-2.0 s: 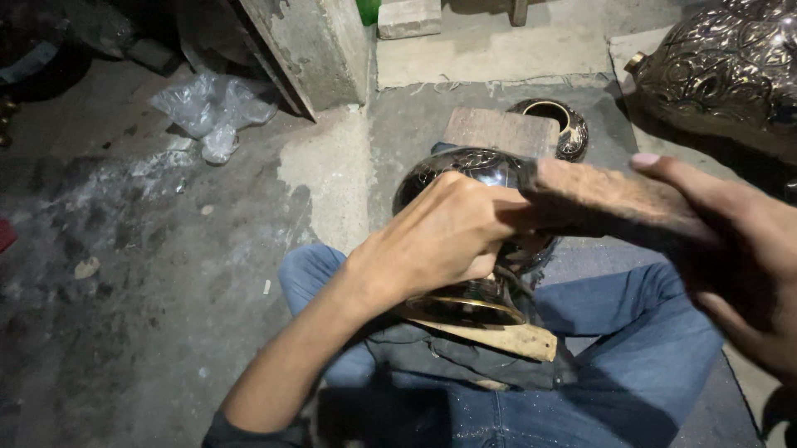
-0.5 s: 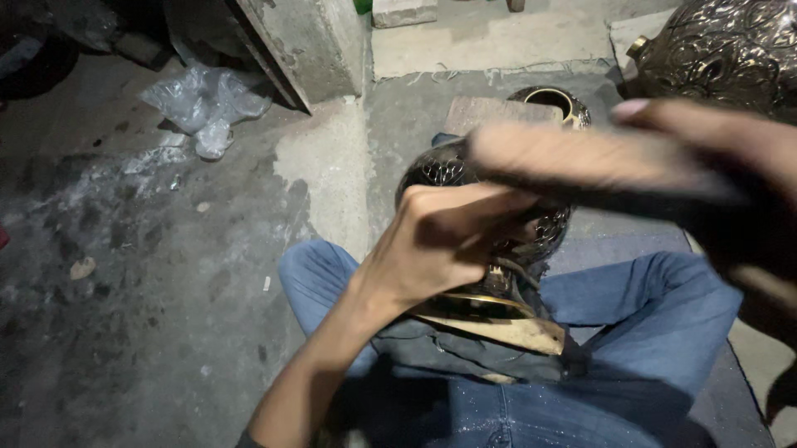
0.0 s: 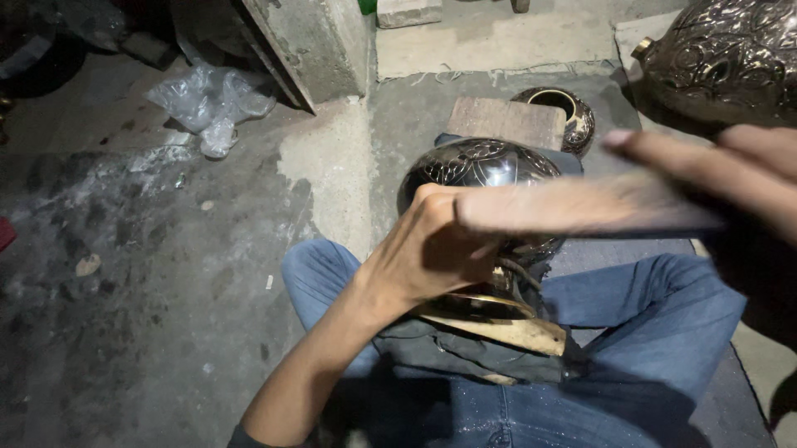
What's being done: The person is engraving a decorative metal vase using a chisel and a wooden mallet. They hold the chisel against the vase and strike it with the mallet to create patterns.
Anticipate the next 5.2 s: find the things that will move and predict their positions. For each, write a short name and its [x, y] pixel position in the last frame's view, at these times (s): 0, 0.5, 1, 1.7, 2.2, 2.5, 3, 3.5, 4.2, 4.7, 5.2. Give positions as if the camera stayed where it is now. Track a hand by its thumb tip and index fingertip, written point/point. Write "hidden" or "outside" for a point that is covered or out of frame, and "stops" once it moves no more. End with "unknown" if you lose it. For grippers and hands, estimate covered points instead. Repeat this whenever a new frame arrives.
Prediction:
wooden mallet stick: [623, 209] [646, 229] [670, 249] [764, 161] hidden hidden hidden [540, 263] [589, 273] [512, 346] [591, 319]
metal chisel: hidden [548, 218] [552, 220] [557, 223] [570, 243] [572, 243] [559, 255] hidden hidden [397, 230] [439, 259]
left hand: [499, 235]/[534, 203] [522, 230]/[542, 210] [528, 215]/[605, 217] [527, 230]/[551, 209] [502, 252]/[555, 229] [525, 236]/[568, 230] [502, 250]/[548, 240] [504, 272]/[526, 240] [486, 266]/[504, 236] [414, 237]/[393, 216] [465, 261]/[455, 233]
right hand: [667, 202]/[639, 164] [676, 209]/[667, 150] [669, 263]/[701, 228] [690, 247]/[689, 183] [687, 236]/[709, 212] [705, 245]/[723, 246] [684, 247]/[677, 188] [647, 246]/[562, 185] [717, 254]/[621, 202] [557, 355]/[542, 293] [600, 335]/[591, 278]

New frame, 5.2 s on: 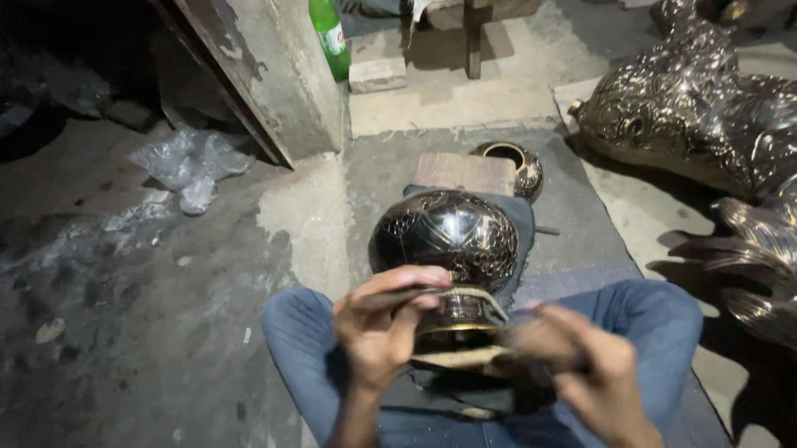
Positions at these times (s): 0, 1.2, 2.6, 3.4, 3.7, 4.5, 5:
wooden mallet stick: [545, 346] [620, 265] [647, 302] [618, 276] [682, 296] [624, 287] [673, 288]
metal chisel: [401, 296] [496, 270] [519, 275] [508, 272] [500, 281] [511, 281] [543, 284]
left hand: [424, 297]/[413, 272] [480, 294]/[493, 262] [489, 284]/[530, 265] [468, 286]/[508, 264] [460, 298]/[495, 269] [468, 284]/[512, 268] [497, 285]/[544, 275]
right hand: [556, 361]/[541, 308] [660, 301]/[635, 236] [617, 332]/[620, 288] [663, 309]/[645, 244] [669, 324]/[641, 244] [647, 277]/[670, 219] [643, 311]/[655, 260]

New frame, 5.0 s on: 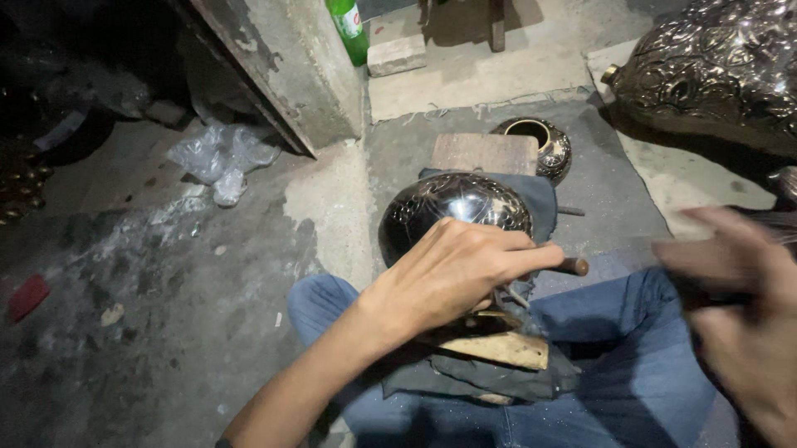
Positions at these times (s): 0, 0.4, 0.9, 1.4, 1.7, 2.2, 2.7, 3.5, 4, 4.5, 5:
wooden mallet stick: [710, 265] [668, 267] [645, 278] [770, 252] [673, 273] [752, 293] [734, 259] [636, 276] [724, 244] [632, 287] [757, 281]
metal chisel: [554, 264] [537, 261] [527, 266] [540, 264] [550, 267] [499, 261] [519, 268] [506, 277] [507, 276] [499, 281] [375, 219]
left hand: [505, 266]/[555, 254] [479, 275]/[530, 248] [482, 275]/[523, 256] [496, 263]/[535, 257] [508, 269]/[552, 257] [490, 268]/[509, 246] [488, 279]/[520, 253] [481, 288]/[510, 260] [494, 286]/[508, 266] [471, 288]/[496, 264] [392, 223]/[389, 201]
right hand: [675, 291]/[689, 235] [688, 294]/[681, 227] [675, 308]/[662, 233] [697, 266]/[729, 209] [679, 269]/[698, 232] [676, 287]/[698, 273] [670, 271]/[675, 228] [694, 286]/[665, 218] [669, 268]/[670, 194] [672, 268]/[599, 183] [704, 300]/[719, 262]

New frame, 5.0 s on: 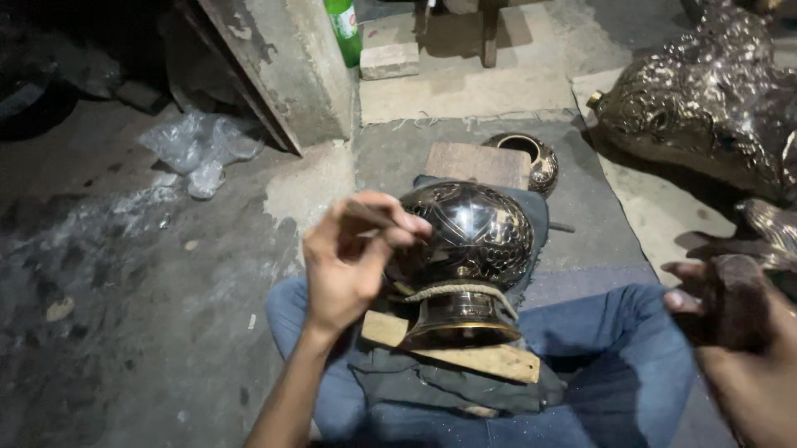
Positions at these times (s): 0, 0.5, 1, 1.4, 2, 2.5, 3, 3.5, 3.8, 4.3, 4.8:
wooden mallet stick: [737, 305] [641, 316] [638, 244] [635, 173] [610, 222] [652, 262] [701, 307] [609, 312] [636, 292] [668, 249] [626, 239]
metal chisel: [384, 223] [450, 232] [490, 226] [501, 230] [515, 249] [527, 263] [539, 286] [534, 296] [464, 243] [498, 243] [495, 233]
left hand: [400, 229]/[400, 205] [461, 252]/[464, 215] [470, 238]/[495, 212] [482, 246]/[501, 221] [471, 243]/[514, 232] [480, 259]/[531, 250] [491, 261]/[552, 266] [493, 274]/[541, 278] [468, 258]/[480, 233] [481, 254]/[503, 225] [450, 258]/[493, 230]
right hand: [688, 320]/[703, 285] [602, 344]/[617, 335] [629, 261]/[625, 246] [623, 236]/[630, 217] [642, 257]/[656, 237] [649, 278]/[669, 262] [648, 281]/[666, 284] [602, 308]/[632, 289] [596, 322]/[617, 310] [618, 291]/[639, 270] [626, 240]/[629, 203]

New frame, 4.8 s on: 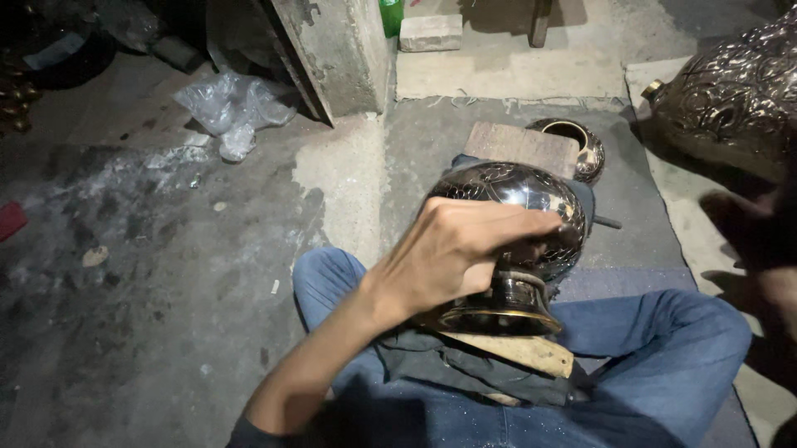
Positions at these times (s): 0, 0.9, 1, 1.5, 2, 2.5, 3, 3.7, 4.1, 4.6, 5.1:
wooden mallet stick: [692, 244] [592, 209] [663, 188] [711, 174] [685, 226] [663, 272] [643, 313] [676, 285] [664, 224] [560, 227] [505, 247]
metal chisel: [552, 224] [522, 244] [519, 246] [518, 244] [542, 253] [570, 277] [573, 287] [555, 259] hidden hidden hidden
left hand: [497, 245]/[550, 220] [490, 260]/[510, 249] [489, 257]/[512, 249] [496, 243]/[521, 232] [496, 259]/[539, 237] [533, 254]/[575, 264] [522, 251]/[593, 267] [514, 241]/[576, 239] [496, 264]/[540, 241] [502, 264]/[511, 242] [476, 274]/[478, 254]
right hand: [690, 244]/[701, 205] [641, 173]/[626, 106] [625, 198]/[607, 131] [661, 231]/[646, 172] [689, 246]/[734, 191] [684, 301]/[757, 261] [640, 318]/[711, 277] [694, 304]/[730, 274] [716, 285]/[686, 225] [639, 216]/[573, 157] [630, 240]/[519, 200]

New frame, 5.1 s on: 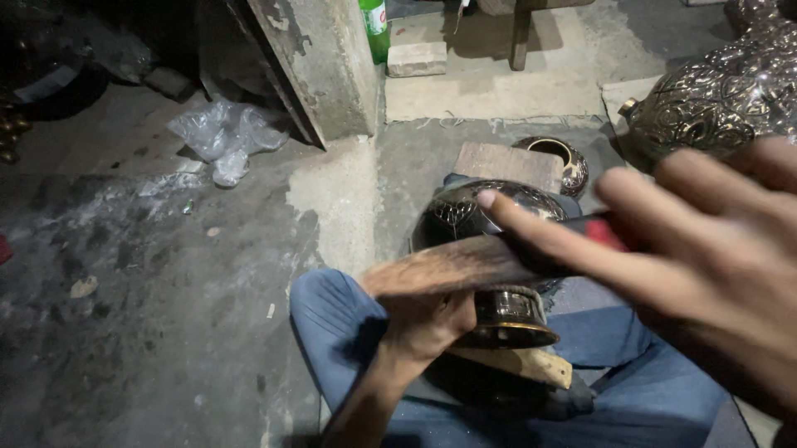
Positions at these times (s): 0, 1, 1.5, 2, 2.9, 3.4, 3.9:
wooden mallet stick: [498, 259] [594, 288] [633, 300] [569, 291] [427, 273] [533, 235] [591, 280]
metal chisel: hidden [539, 278] [540, 280] [527, 266] hidden hidden hidden
left hand: [471, 288]/[472, 268] [494, 286]/[531, 264] [497, 283]/[538, 270] [486, 281]/[525, 251] [461, 281]/[456, 261] [471, 300]/[473, 265] [471, 282]/[491, 264]
right hand: [615, 248]/[509, 213] [690, 315]/[692, 259] [672, 341]/[679, 266] [691, 306]/[721, 232] [568, 242]/[459, 219] [610, 243]/[556, 176] [682, 293]/[643, 232]

